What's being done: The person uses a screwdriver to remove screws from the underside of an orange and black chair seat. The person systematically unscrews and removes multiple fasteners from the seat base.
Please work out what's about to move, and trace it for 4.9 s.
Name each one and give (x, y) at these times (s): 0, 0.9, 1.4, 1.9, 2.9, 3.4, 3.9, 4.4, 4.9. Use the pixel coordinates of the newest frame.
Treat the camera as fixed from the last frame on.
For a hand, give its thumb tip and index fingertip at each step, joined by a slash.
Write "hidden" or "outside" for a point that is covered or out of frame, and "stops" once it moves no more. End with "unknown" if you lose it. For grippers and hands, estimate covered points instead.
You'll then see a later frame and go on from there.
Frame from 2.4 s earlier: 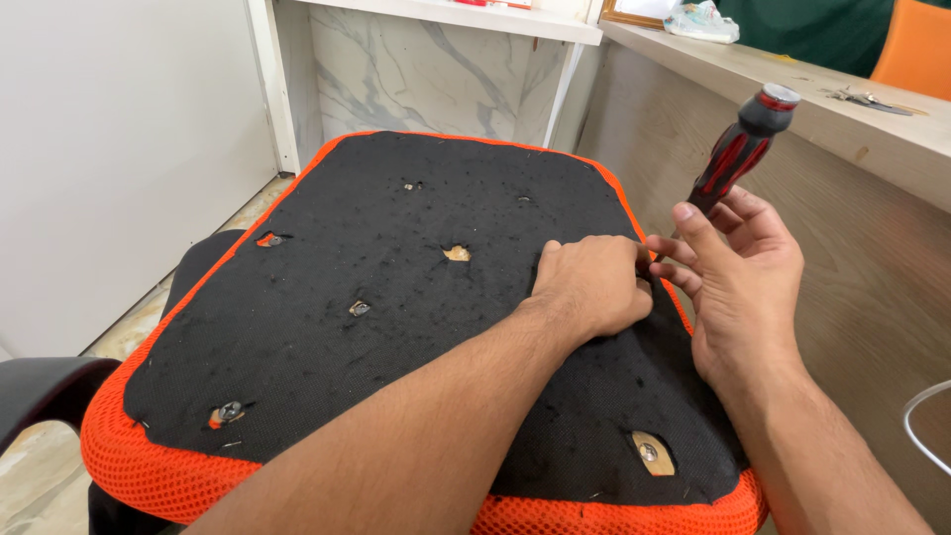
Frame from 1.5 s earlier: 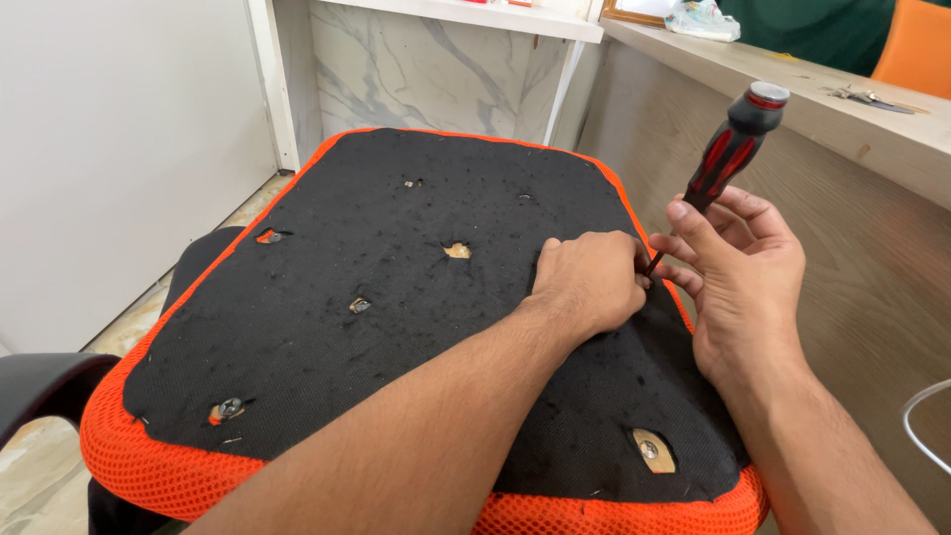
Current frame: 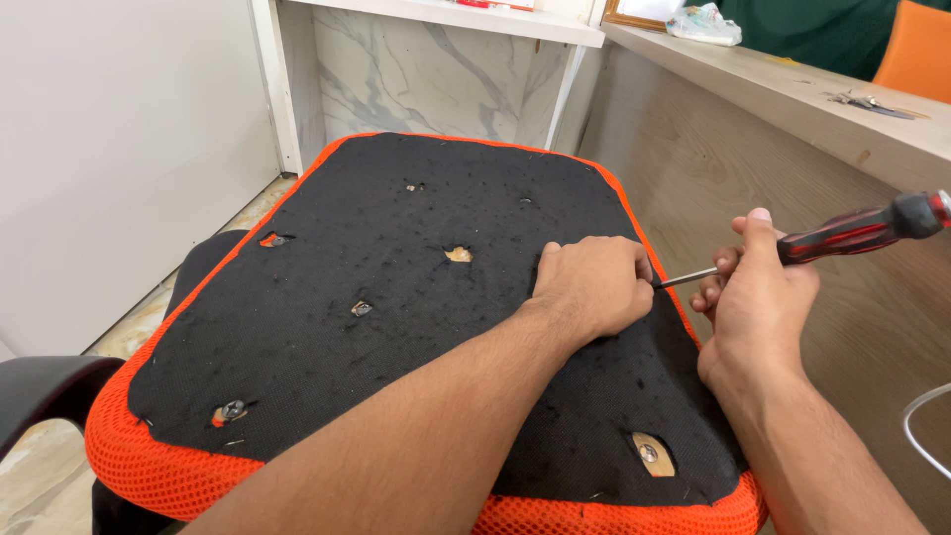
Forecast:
red and black screwdriver: (810, 245) (819, 242) (823, 241) (745, 237) (755, 235) (750, 234) (738, 233) (747, 234) (738, 227)
left hand: (637, 290)/(640, 289) (640, 282)/(636, 279) (651, 251)/(633, 257) (544, 281)/(569, 280) (573, 359)/(576, 336) (545, 346)/(546, 322) (561, 337)/(546, 313) (553, 339)/(544, 325) (550, 340)/(550, 288)
right hand: (760, 212)/(738, 229) (784, 207)/(758, 225) (793, 202)/(754, 226) (751, 195)/(680, 225) (741, 197)/(692, 225) (709, 199)/(672, 226) (711, 195)/(662, 225) (705, 199)/(674, 222) (710, 190)/(650, 215)

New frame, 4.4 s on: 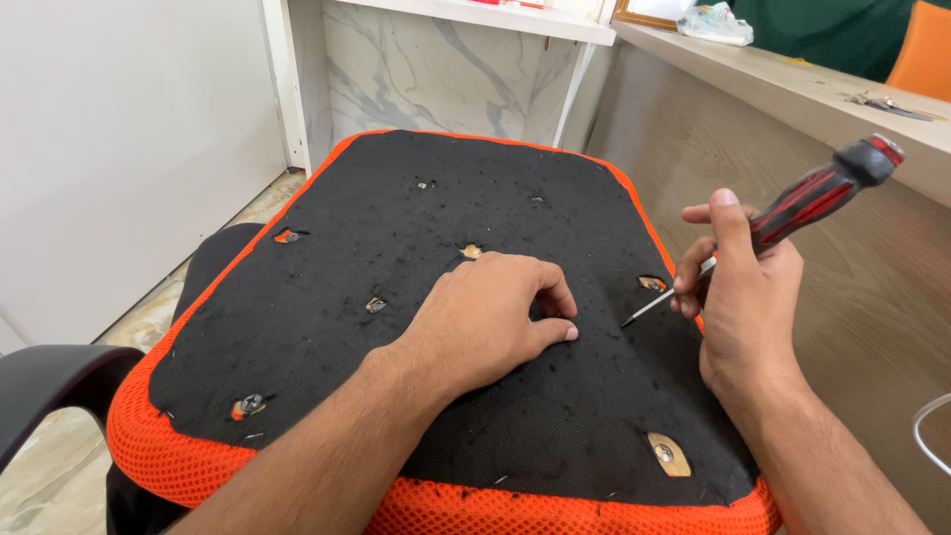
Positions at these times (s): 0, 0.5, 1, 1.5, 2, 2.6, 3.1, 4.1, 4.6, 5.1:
red and black screwdriver: (765, 232) (757, 224) (732, 227) (717, 226) (668, 204) (696, 220) (686, 218) (606, 197) (615, 198) (622, 199)
left hand: (567, 335)/(559, 321) (564, 335)/(564, 284) (570, 335)/(571, 306) (568, 336)/(567, 323) (569, 337)/(565, 323) (569, 340)/(569, 323) (575, 329)/(567, 313) (559, 315)/(557, 314) (566, 314)/(564, 314) (568, 314)/(571, 314)
right hand: (724, 196)/(690, 219) (729, 187)/(666, 212) (698, 192)/(644, 204) (674, 195)/(622, 204) (625, 175)/(598, 185) (657, 194)/(620, 194) (648, 201)/(655, 165) (634, 213)/(602, 192) (613, 228)/(603, 215) (624, 227)/(606, 218)

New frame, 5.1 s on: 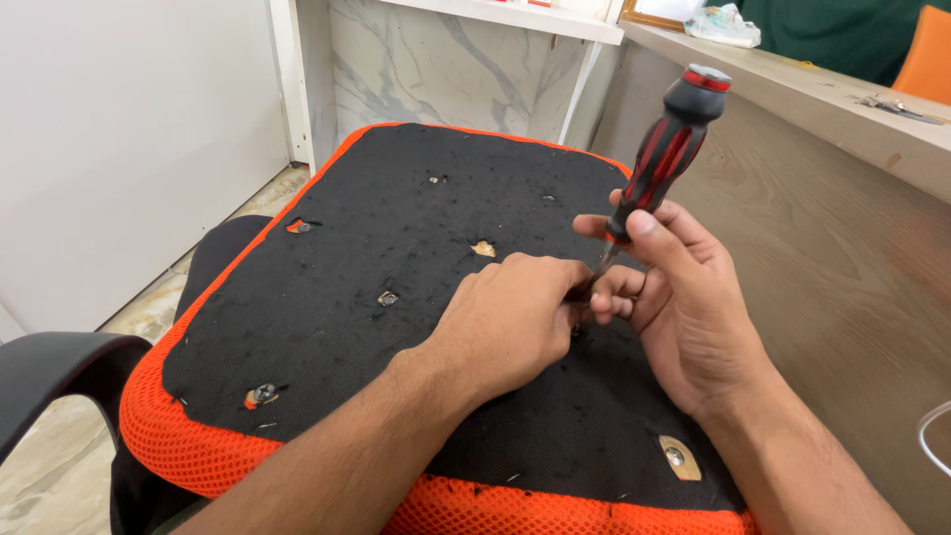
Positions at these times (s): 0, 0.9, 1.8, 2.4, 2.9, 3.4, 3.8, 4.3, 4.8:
left hand: (579, 313)/(582, 312) (580, 317)/(575, 315) (576, 332)/(576, 314) (574, 316)/(579, 310) (584, 316)/(579, 311) (583, 316)/(583, 309) (584, 325)/(579, 311) (578, 319)/(577, 310) (575, 314)/(572, 308)
right hand: (641, 226)/(621, 217) (618, 233)/(608, 210) (616, 231)/(622, 216) (619, 233)/(619, 211) (620, 234)/(619, 210) (617, 234)/(622, 207) (624, 234)/(619, 213) (634, 232)/(617, 214) (636, 231)/(618, 215)

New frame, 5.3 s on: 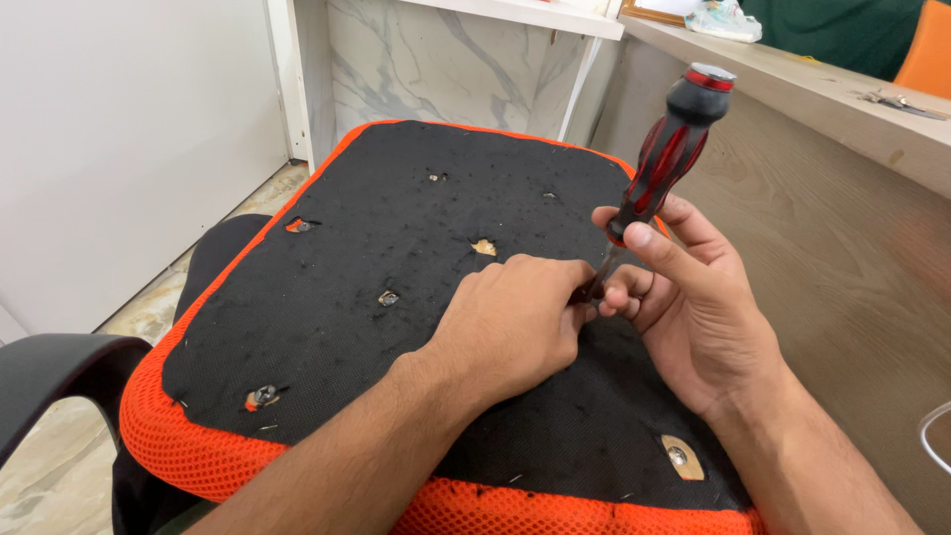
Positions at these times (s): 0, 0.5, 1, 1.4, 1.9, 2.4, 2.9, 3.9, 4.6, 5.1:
right hand: (636, 232)/(630, 204) (626, 236)/(621, 202) (632, 237)/(624, 211) (657, 226)/(628, 208) (659, 224)/(633, 207) (639, 227)/(629, 204) (639, 227)/(629, 205) (650, 235)/(633, 196) (633, 229)/(632, 193) (626, 236)/(626, 209)

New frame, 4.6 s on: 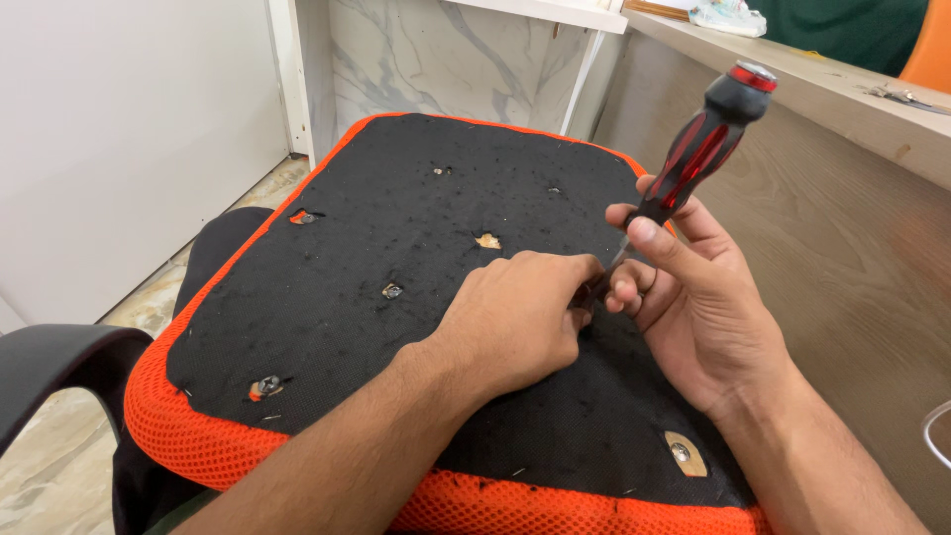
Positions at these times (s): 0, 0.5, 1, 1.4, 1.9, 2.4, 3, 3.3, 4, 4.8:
red and black screwdriver: (663, 199) (656, 194) (644, 193) (645, 190) (642, 191) (648, 196) (662, 201) (653, 198) stops
right hand: (640, 223)/(639, 186) (632, 230)/(632, 203) (636, 231)/(634, 202) (640, 232)/(626, 206) (615, 243)/(619, 223) (605, 249)/(616, 234) (618, 239)/(625, 221) (619, 243)/(622, 210) (643, 222)/(639, 205) (656, 224)/(629, 211)

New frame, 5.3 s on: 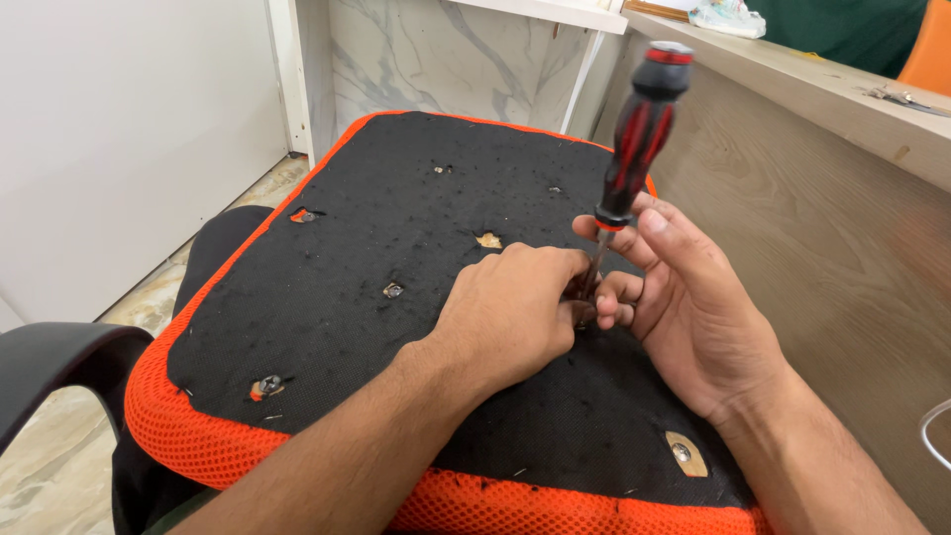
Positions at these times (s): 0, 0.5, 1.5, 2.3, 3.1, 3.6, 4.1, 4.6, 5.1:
red and black screwdriver: (621, 187) (658, 196) (631, 192) (673, 205) (666, 192) (641, 190) (648, 197) (656, 192) (672, 195)
right hand: (658, 220)/(622, 214) (643, 219)/(624, 198) (638, 221)/(627, 197) (614, 237)/(617, 196) (650, 220)/(635, 199) (654, 219)/(625, 207) (641, 229)/(621, 200) (669, 210)/(634, 193) (654, 208)/(636, 178)

